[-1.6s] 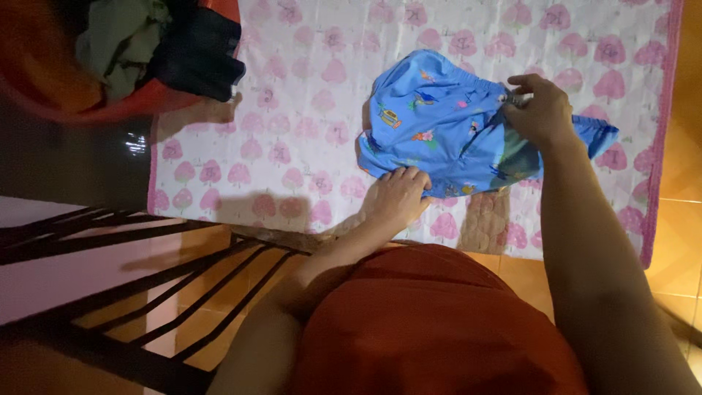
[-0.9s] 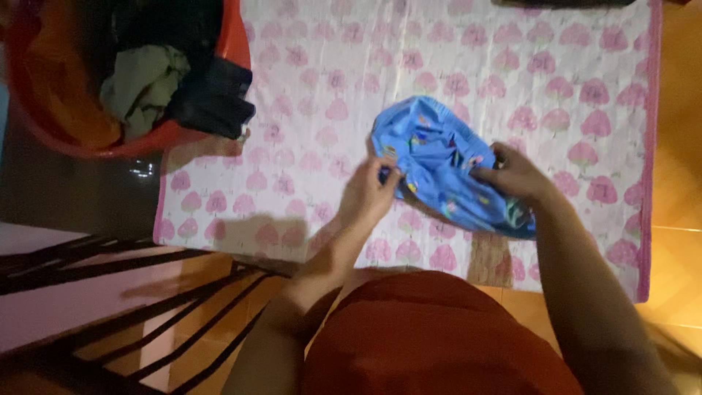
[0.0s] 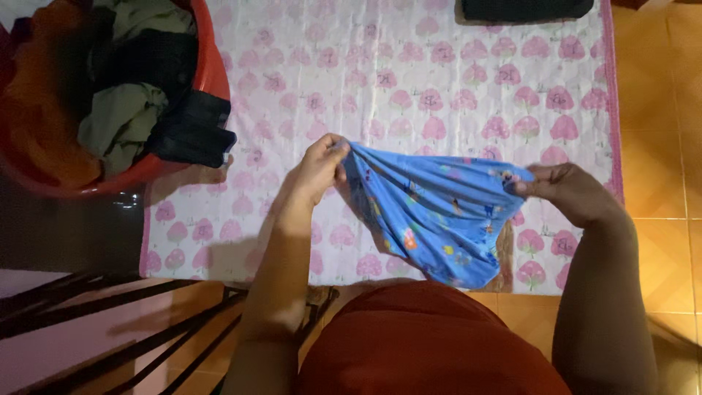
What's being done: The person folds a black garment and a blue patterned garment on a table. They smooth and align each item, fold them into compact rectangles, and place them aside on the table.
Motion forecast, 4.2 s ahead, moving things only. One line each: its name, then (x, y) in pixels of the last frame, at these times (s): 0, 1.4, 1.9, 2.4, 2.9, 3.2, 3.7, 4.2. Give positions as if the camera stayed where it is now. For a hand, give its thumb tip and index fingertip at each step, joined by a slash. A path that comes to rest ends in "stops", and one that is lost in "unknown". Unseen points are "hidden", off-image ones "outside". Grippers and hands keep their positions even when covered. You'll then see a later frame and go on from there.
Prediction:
blue patterned shorts: (439, 208) (429, 120) (429, 125) (426, 120) (425, 131) stops
left hand: (348, 142)/(352, 146) (385, 148)/(382, 143) (397, 205)/(387, 193) (402, 190)/(391, 179) (347, 89)/(347, 87) (353, 134)/(342, 123) (401, 200)/(388, 204) (363, 133)/(366, 136)
right hand: (517, 187)/(512, 185) (490, 169)/(492, 156) (464, 215)/(477, 201) (472, 206)/(478, 191) (513, 176)/(510, 177) (512, 167)/(506, 164) (509, 170)/(503, 167) (530, 152)/(518, 154)

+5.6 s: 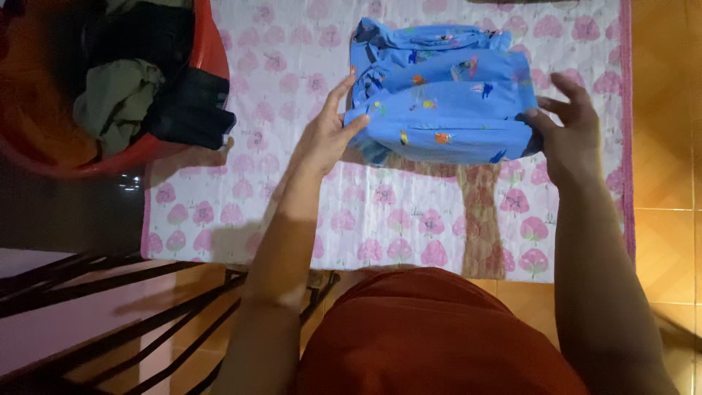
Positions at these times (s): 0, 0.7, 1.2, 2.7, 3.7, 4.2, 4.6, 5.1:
blue patterned shorts: (439, 97) (437, 107) (436, 130) (431, 126) (425, 130) (434, 134) (445, 127) (498, 130)
left hand: (367, 122)/(353, 80) (365, 148)/(367, 140) (392, 186)/(395, 186) (470, 73)/(471, 72) (458, 113)/(471, 114) (480, 109)/(481, 110) (482, 101)/(486, 103) (561, 86)/(558, 89)
right hand: (530, 115)/(552, 79) (511, 177)/(514, 155) (486, 223)/(483, 209) (486, 212)/(487, 196) (486, 210)/(491, 202) (485, 215)/(494, 197) (494, 219)/(488, 201) (576, 204)/(566, 194)

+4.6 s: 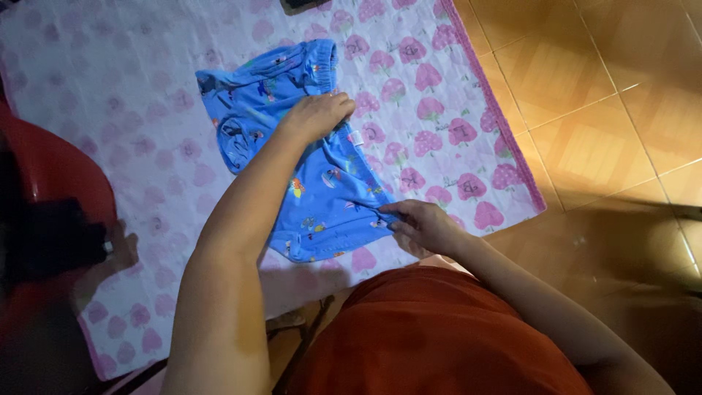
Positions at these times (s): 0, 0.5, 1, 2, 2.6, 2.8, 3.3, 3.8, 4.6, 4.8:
blue patterned shorts: (313, 157) (369, 133) (364, 123) (363, 137) (362, 132) (361, 133) (358, 136) (358, 133) (380, 146) (379, 143)
left hand: (341, 113)/(346, 113) (412, 66)/(412, 69) (423, 77)/(432, 63) (297, 123)/(289, 127) (305, 179)/(295, 186) (304, 176)/(290, 183) (301, 162)/(294, 166) (298, 175)/(286, 169) (295, 69)/(280, 74) (293, 65)/(283, 70)
right hand: (392, 226)/(381, 210) (463, 178)/(452, 170) (467, 174)/(460, 166) (370, 124)/(377, 78) (369, 128)/(383, 77) (368, 129)/(382, 77) (367, 130)/(380, 78) (370, 130)/(381, 79) (404, 20)/(423, 36) (402, 17)/(416, 36)

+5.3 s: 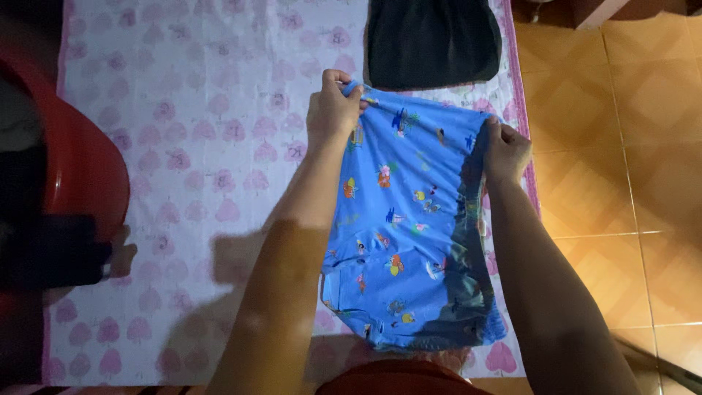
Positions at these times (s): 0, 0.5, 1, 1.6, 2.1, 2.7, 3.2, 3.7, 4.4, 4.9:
blue patterned shorts: (411, 219) (402, 213) (394, 210) (395, 217) (391, 221) (388, 219) (381, 212) (374, 200) (380, 202) (376, 205)
left hand: (358, 87)/(348, 83) (320, 137)/(314, 124) (309, 219)/(300, 212) (286, 210)/(274, 222) (293, 245)/(288, 242) (287, 216)/(282, 210) (287, 235)/(274, 220) (346, 325)/(333, 318) (337, 297)/(341, 286) (356, 323)/(352, 305)
right hand: (492, 119)/(489, 133) (458, 168)/(484, 137) (397, 247)/(414, 206) (396, 252)/(413, 210) (397, 259)/(403, 230) (348, 362)/(352, 349) (379, 326)/(376, 317) (451, 289)/(472, 273) (431, 321)/(431, 291) (465, 294)/(451, 288)

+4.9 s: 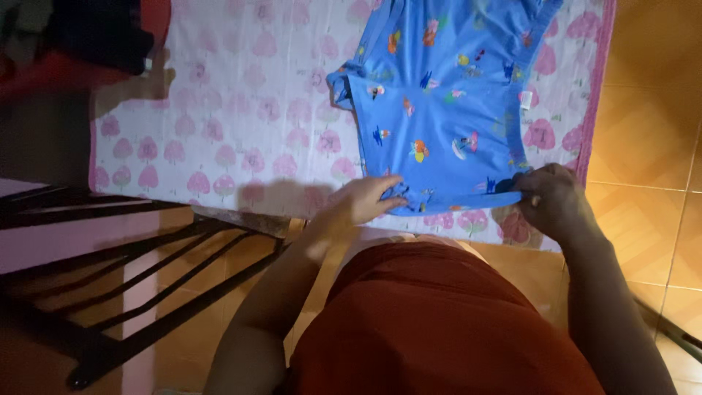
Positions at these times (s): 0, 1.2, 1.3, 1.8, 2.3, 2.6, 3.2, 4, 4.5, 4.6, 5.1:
blue patterned shorts: (448, 93) (465, 35) (463, 26) (455, 34) (453, 39) (468, 24) (474, 13) (461, 76) (460, 116) (460, 118) (467, 102)
left hand: (404, 204)/(400, 191) outside outside outside outside outside outside (376, 134)/(389, 123) (371, 166)/(386, 153) (363, 168)/(377, 166) (384, 171)/(370, 160)
right hand: (522, 195)/(510, 185) (548, 36)/(558, 23) (550, 7)/outside outside outside (568, 17)/(585, 1) outside (541, 135)/(536, 116) (527, 190)/(518, 183) (522, 203)/(508, 189) (479, 176)/(478, 153)

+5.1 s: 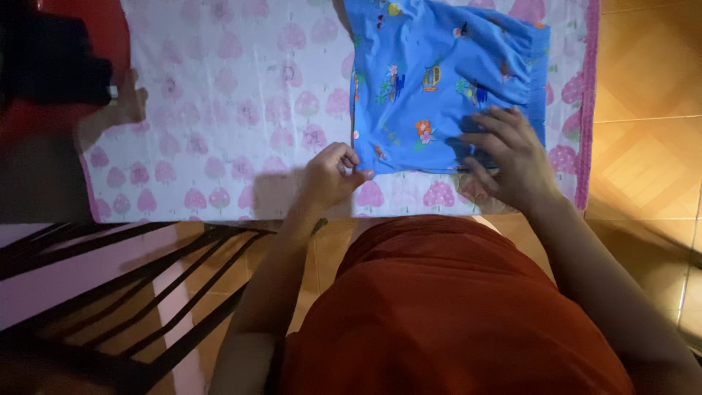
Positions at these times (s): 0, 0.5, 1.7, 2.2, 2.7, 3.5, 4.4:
left hand: (370, 173)/(354, 165) (363, 151)/(358, 148) (365, 170)/(357, 161) (353, 171)/(352, 160) (341, 155)/(343, 159) (364, 95)/(345, 94) (419, 68)/(411, 14)
right hand: (470, 162)/(465, 139) (432, 180)/(435, 124) (432, 176)/(430, 126) (433, 173)/(432, 125) (437, 172)/(435, 122) (460, 104)/(465, 74) (505, 27)/(513, 64)

